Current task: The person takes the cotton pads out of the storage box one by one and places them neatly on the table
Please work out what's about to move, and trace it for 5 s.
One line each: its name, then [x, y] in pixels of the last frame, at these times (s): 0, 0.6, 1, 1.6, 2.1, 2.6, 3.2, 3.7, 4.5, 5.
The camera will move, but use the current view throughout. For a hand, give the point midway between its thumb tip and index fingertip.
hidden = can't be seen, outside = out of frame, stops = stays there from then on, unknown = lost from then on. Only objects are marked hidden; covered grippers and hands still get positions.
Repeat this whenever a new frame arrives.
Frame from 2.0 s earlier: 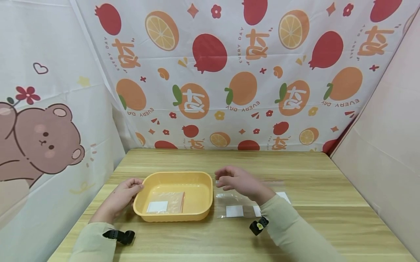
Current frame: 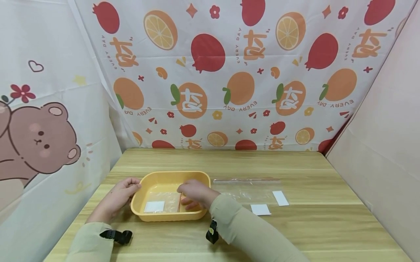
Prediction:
small clear zip bag with white cotton pad: [163, 203] [162, 203] [160, 203] [160, 202] [162, 201] [176, 195] [211, 177] [252, 170] [294, 186] [301, 197]
right hand: [166, 190] [163, 189] [160, 196] [161, 201] [161, 196] [171, 185] [203, 164] [242, 157] [280, 174] [286, 184]

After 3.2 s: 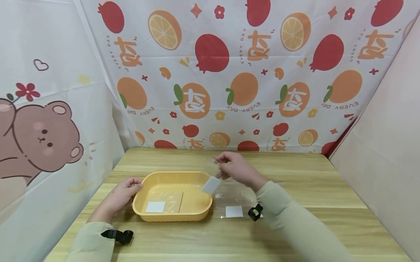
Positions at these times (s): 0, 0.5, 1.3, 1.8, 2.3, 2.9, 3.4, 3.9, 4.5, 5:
small clear zip bag with white cotton pad: [214, 178] [255, 172] [297, 189] [304, 199] [304, 197] stops
right hand: [206, 165] [245, 159] [283, 176] [289, 186] [286, 186] [282, 184] [282, 184] [281, 182] [270, 172] [249, 173]

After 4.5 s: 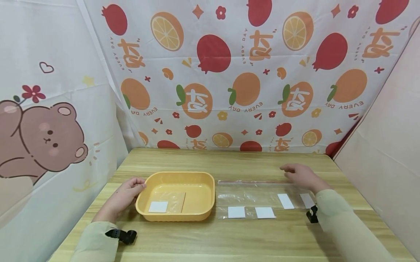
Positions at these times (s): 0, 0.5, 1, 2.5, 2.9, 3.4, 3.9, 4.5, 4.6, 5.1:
right hand: [272, 172] [251, 173] [229, 174] [174, 188] [171, 187] [170, 188] [163, 196] [166, 201] [168, 200] [170, 201]

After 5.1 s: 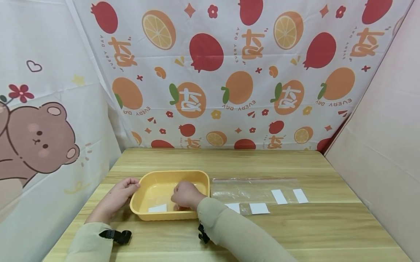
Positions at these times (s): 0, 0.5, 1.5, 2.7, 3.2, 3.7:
small clear zip bag with white cotton pad: [164, 204] [165, 201] [216, 174] [324, 202] [323, 197] hidden
right hand: [165, 200] [160, 195] [207, 163] [306, 193] [306, 187] unknown

